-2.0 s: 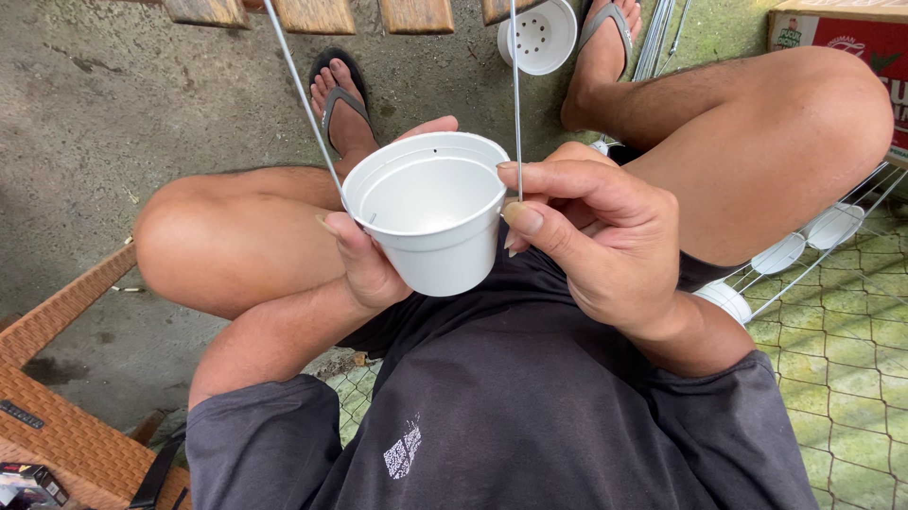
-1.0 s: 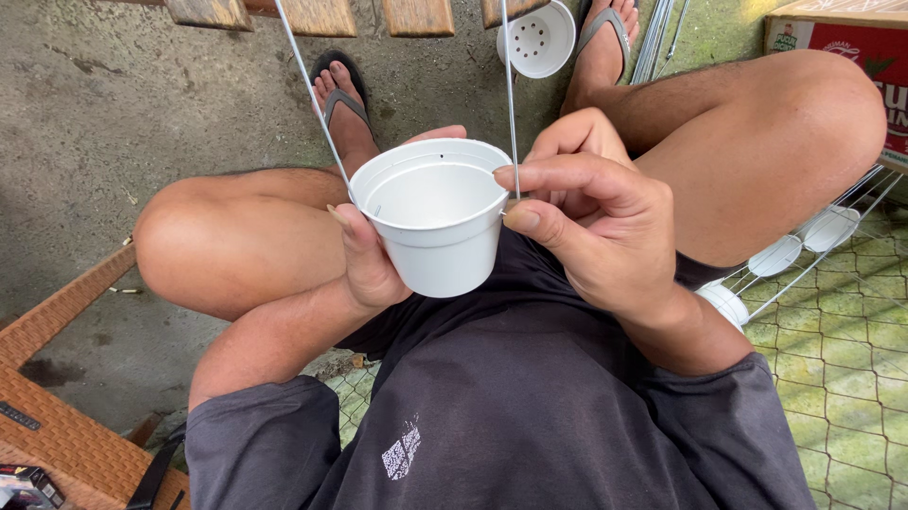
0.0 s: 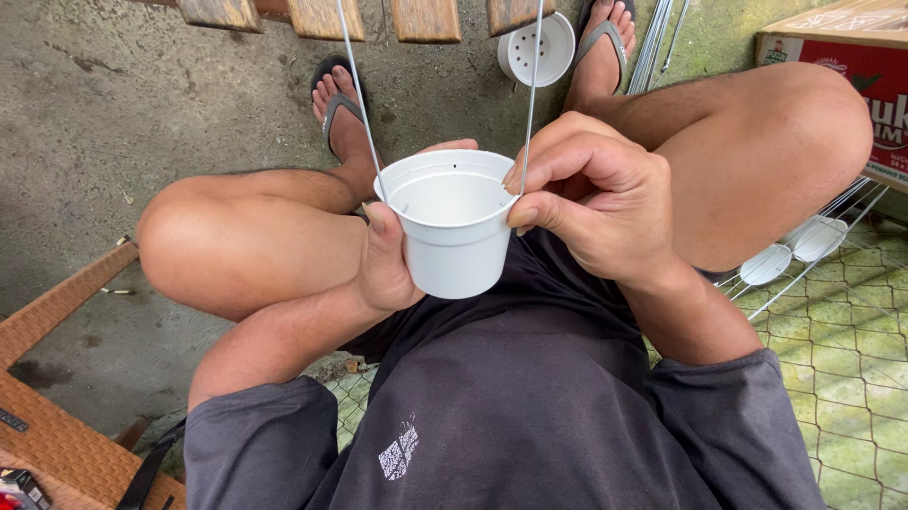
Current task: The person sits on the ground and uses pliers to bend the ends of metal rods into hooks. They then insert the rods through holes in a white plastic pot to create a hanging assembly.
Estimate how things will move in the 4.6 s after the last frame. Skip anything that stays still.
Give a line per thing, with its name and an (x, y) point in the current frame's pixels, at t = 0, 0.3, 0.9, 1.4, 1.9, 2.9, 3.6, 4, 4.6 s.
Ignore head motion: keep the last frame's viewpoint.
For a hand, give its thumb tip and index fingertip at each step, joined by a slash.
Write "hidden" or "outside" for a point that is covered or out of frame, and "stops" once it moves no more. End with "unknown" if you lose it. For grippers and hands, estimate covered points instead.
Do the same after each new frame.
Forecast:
white plastic pot: (451, 224) (464, 205) (386, 158) (368, 158) (363, 168) (460, 169) (480, 162) (485, 163) (486, 175)
thin hooked metal rod: (360, 99) (379, 65) (299, 9) (275, 23) outside (444, 27) (464, 31) (467, 24) (475, 19)
thin hooked metal rod: (532, 99) (536, 62) (394, 22) (357, 31) (343, 9) (361, 53) (384, 53) (387, 48) (389, 47)
thin hooked metal rod: hidden hidden hidden hidden outside (581, 41) (561, 44) (556, 37) (558, 32)
left hand: (370, 209)/(467, 145) (386, 170)/(459, 123) (388, 143)/(325, 90) (389, 143)/(321, 91) (379, 158)/(312, 101) (365, 155)/(477, 74) (383, 144)/(500, 72) (390, 144)/(499, 71) (394, 146)/(511, 82)
right hand: (514, 205)/(524, 185) (526, 172)/(535, 153) (419, 153)/(420, 135) (447, 65)/(455, 38) (362, 7)/outside (581, 135)/(581, 117) (558, 144)/(565, 81) (553, 144)/(552, 88) (544, 148)/(537, 125)

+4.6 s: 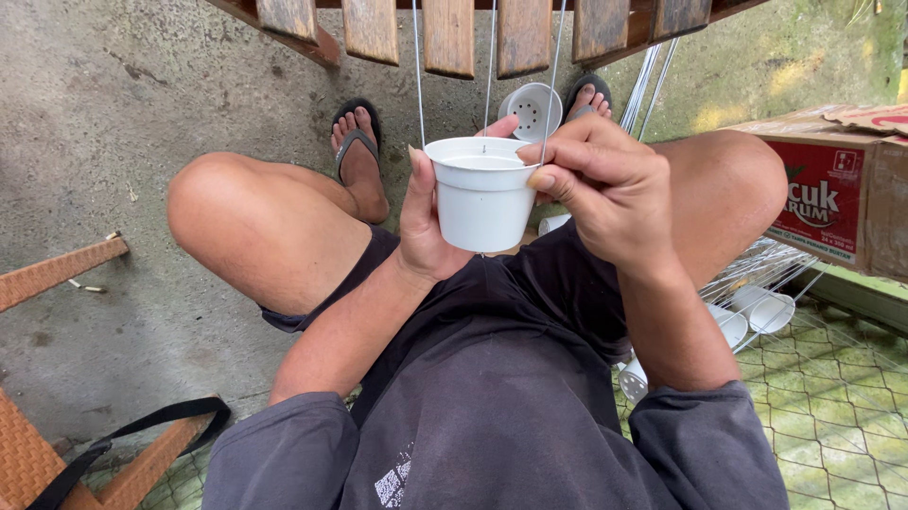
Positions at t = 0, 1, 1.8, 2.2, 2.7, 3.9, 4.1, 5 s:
white plastic pot: (484, 193) (497, 140) (494, 95) (482, 103) (494, 91) (529, 101) (535, 94) (557, 105)
thin hooked metal rod: (491, 65) outside outside outside outside outside outside outside
thin hooked metal rod: (418, 75) outside hidden hidden outside outside outside outside
thin hooked metal rod: (555, 79) outside outside outside outside outside outside outside
left hand: (410, 151)/(513, 123) (499, 150)/(513, 113) (454, 125)/(498, 43) (444, 134)/(481, 48) (465, 126)/(492, 34) (527, 187)/(534, 37) (539, 175)/(545, 35) (555, 176)/(560, 54)
right hand: (536, 171)/(532, 152) (536, 126)/(535, 110) (540, 105)/(546, 83) (522, 125)/(529, 103) (535, 125)/(544, 96) (639, 65)/(643, 7) (551, 59)/outside (543, 64)/(577, 1)

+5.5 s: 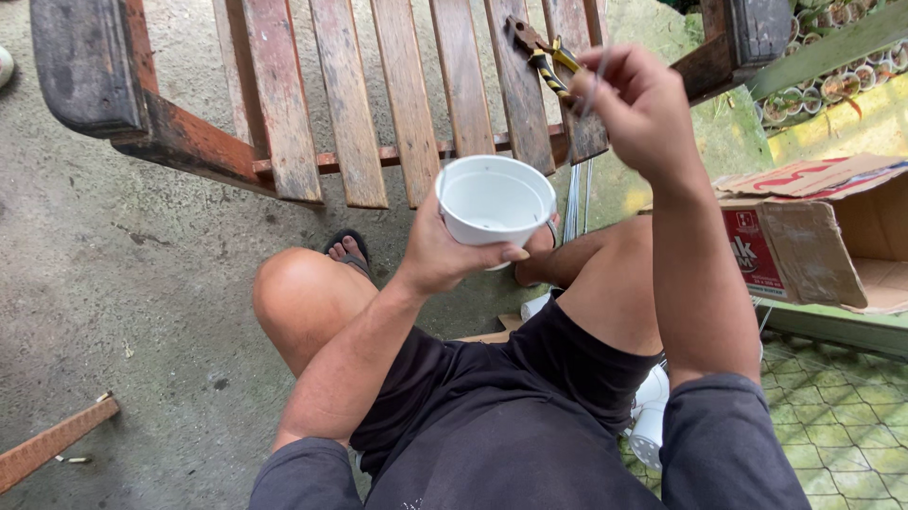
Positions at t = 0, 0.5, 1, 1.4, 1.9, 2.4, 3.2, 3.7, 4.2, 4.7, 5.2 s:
white plastic pot: (494, 207) (478, 205) (474, 203) (478, 208) (488, 213) (496, 222) (511, 242) (520, 248) stops
rusty pliers with yellow-black handles: (546, 57) (545, 57) (557, 47) (636, 78) (648, 108) (623, 132) (619, 162) (612, 171) (606, 177) stops
thin hooked metal rod: (513, 68) (475, 74) (462, 55) (469, 78) (489, 84) (500, 104) (517, 139) (532, 147) (533, 149) (534, 149) (540, 147)
thin hooked metal rod: (451, 99) (410, 106) (400, 90) (411, 113) (435, 122) (446, 142) (460, 176) (493, 185) stops
thin hooked metal rod: (583, 111) (555, 107) (554, 91) (572, 114) (603, 129) (638, 134) (684, 187) (692, 214) (691, 204) stops
left hand: (517, 257)/(489, 169) (502, 264)/(475, 167) (500, 266)/(466, 161) (505, 278)/(463, 165) (513, 288)/(479, 166) (519, 301)/(484, 173) (530, 329)/(493, 194) (540, 332)/(505, 196) (540, 332)/(508, 203) stops
right hand: (568, 83)/(572, 63) (552, 91)/(563, 36) (543, 63)/(572, 57) (622, 110)/(614, 103) (703, 139)/(676, 111) (706, 148)/(672, 122) (701, 188)/(656, 125) (684, 192)/(657, 131) (667, 202)/(640, 144) (659, 200)/(632, 155) (670, 198)/(640, 156)

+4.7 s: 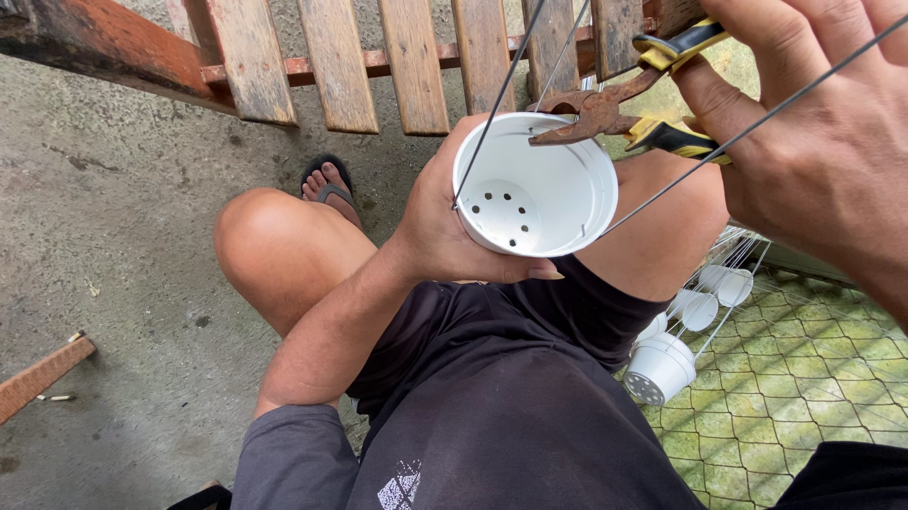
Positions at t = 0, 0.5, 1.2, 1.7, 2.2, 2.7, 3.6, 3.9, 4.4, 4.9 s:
white plastic pot: (535, 186) (536, 185) (536, 183) (530, 174) (528, 179) (523, 171) (527, 187) (527, 177) stops
rusty pliers with yellow-black handles: (648, 98) (648, 103) (642, 100) (634, 98) (634, 100) (634, 110) (634, 105) (627, 96) stops
thin hooked metal rod: (560, 55) (567, 54) (565, 52) (551, 38) (550, 41) (556, 44) (599, 46) (571, 32) (571, 29) (577, 17)
thin hooked metal rod: (497, 102) (498, 101) (496, 98) (500, 85) (487, 86) (470, 76) (555, 95) (533, 82) (527, 76) (520, 63)
thin hooked metal rod: (752, 129) (756, 128) (753, 112) (723, 101) (725, 101) (660, 98) (761, 163) (767, 110) (768, 107) (785, 90)
left hand: (547, 277)/(522, 129) (545, 274)/(525, 129) (547, 270)/(522, 129) (549, 261)/(517, 121) (543, 265)/(521, 120) (533, 250)/(519, 126) (539, 266)/(519, 123) (539, 257)/(516, 114) stops
right hand: (704, 127)/(682, 66) (719, 124)/(690, 68) (709, 118)/(689, 73) (699, 113)/(683, 67) (701, 116)/(676, 71) (714, 144)/(689, 96) (695, 123)/(687, 77) (688, 115)/(673, 68) (684, 119)/(670, 76) (689, 120)/(668, 80)

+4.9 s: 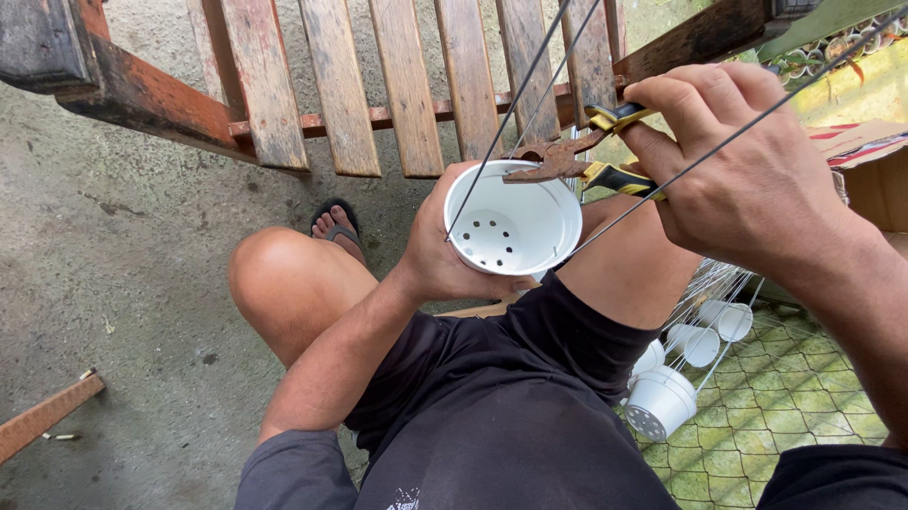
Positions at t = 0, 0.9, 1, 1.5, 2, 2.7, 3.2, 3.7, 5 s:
white plastic pot: (512, 217) (514, 219) (514, 219) (517, 220) (515, 217) (515, 217) (517, 218) (520, 223) (531, 227)
rusty pliers with yellow-black handles: (602, 147) (601, 149) (602, 150) (602, 151) (599, 148) (598, 150) (600, 149) (605, 152) (628, 149)
thin hooked metal rod: (553, 78) (557, 78) (557, 79) (562, 81) (562, 78) (551, 80) (548, 79) (559, 76) (588, 80)
thin hooked metal rod: (506, 116) (509, 118) (509, 119) (533, 122) (530, 120) (522, 122) (501, 119) (488, 115) (553, 123)
thin hooked metal rod: (738, 135) (736, 137) (736, 139) (739, 153) (738, 153) (736, 146) (724, 131) (726, 140) (749, 181)
right hand: (657, 161)/(635, 129) (663, 164)/(639, 133) (664, 164)/(639, 135) (654, 166)/(639, 147) (651, 157)/(640, 141) (648, 158)/(640, 148) (655, 156)/(653, 149) (624, 181)/(615, 158) (696, 160)/(671, 131)

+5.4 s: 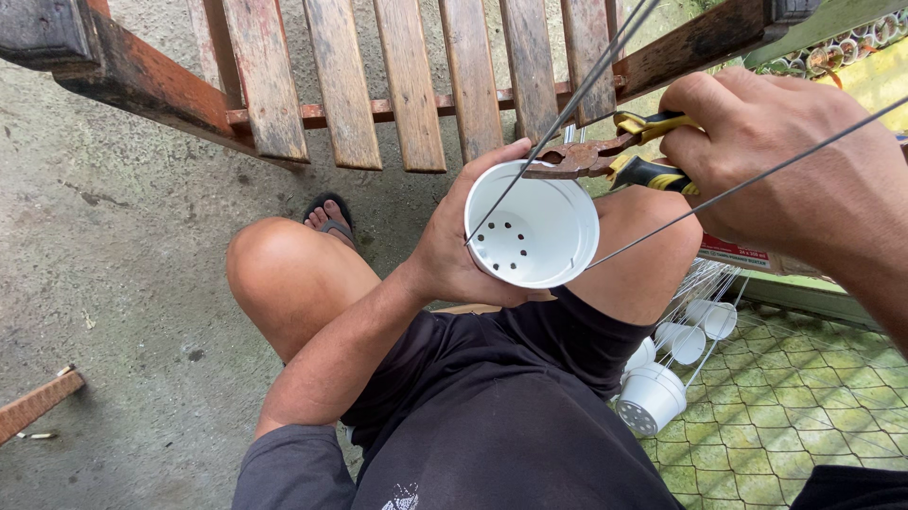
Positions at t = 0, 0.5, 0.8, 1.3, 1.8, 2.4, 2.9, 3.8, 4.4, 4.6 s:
white plastic pot: (532, 224) (534, 225) (527, 211) (529, 214) (528, 205) (530, 173) (509, 169) (482, 180) (517, 221) (528, 234)
rusty pliers with yellow-black handles: (627, 149) (623, 152) (614, 148) (614, 155) (622, 163) (624, 94) (620, 153) (619, 197) (648, 155) (660, 151)
thin hooked metal rod: (593, 78) (587, 80) (560, 74) (560, 75) (570, 66) (615, 55) (639, 65) (615, 75) (568, 83) (625, 92)
thin hooked metal rod: (556, 120) (571, 122) (531, 113) (532, 114) (550, 107) (527, 66) (497, 48) (470, 58) (739, 178) (752, 219)
thin hooked metal rod: (748, 183) (746, 174) (740, 129) (731, 130) (738, 132) (724, 112) (656, 108) (426, 104) (603, 139) (625, 137)
left hand: (537, 301)/(517, 150) (534, 294)/(518, 156) (535, 285)/(511, 143) (535, 287)/(513, 146) (540, 283)/(503, 145) (527, 245)/(483, 109) (539, 260)/(459, 112) (516, 252)/(477, 142) (530, 300)/(508, 166) (531, 305)/(531, 182)
right hand: (698, 168)/(694, 152) (693, 169)/(686, 153) (680, 163)/(682, 158) (673, 169)/(679, 166) (616, 194)/(604, 177) (605, 140)/(554, 125) (586, 179)/(555, 144) (566, 228)/(557, 182) (672, 183)/(664, 159) (694, 174)/(680, 148)

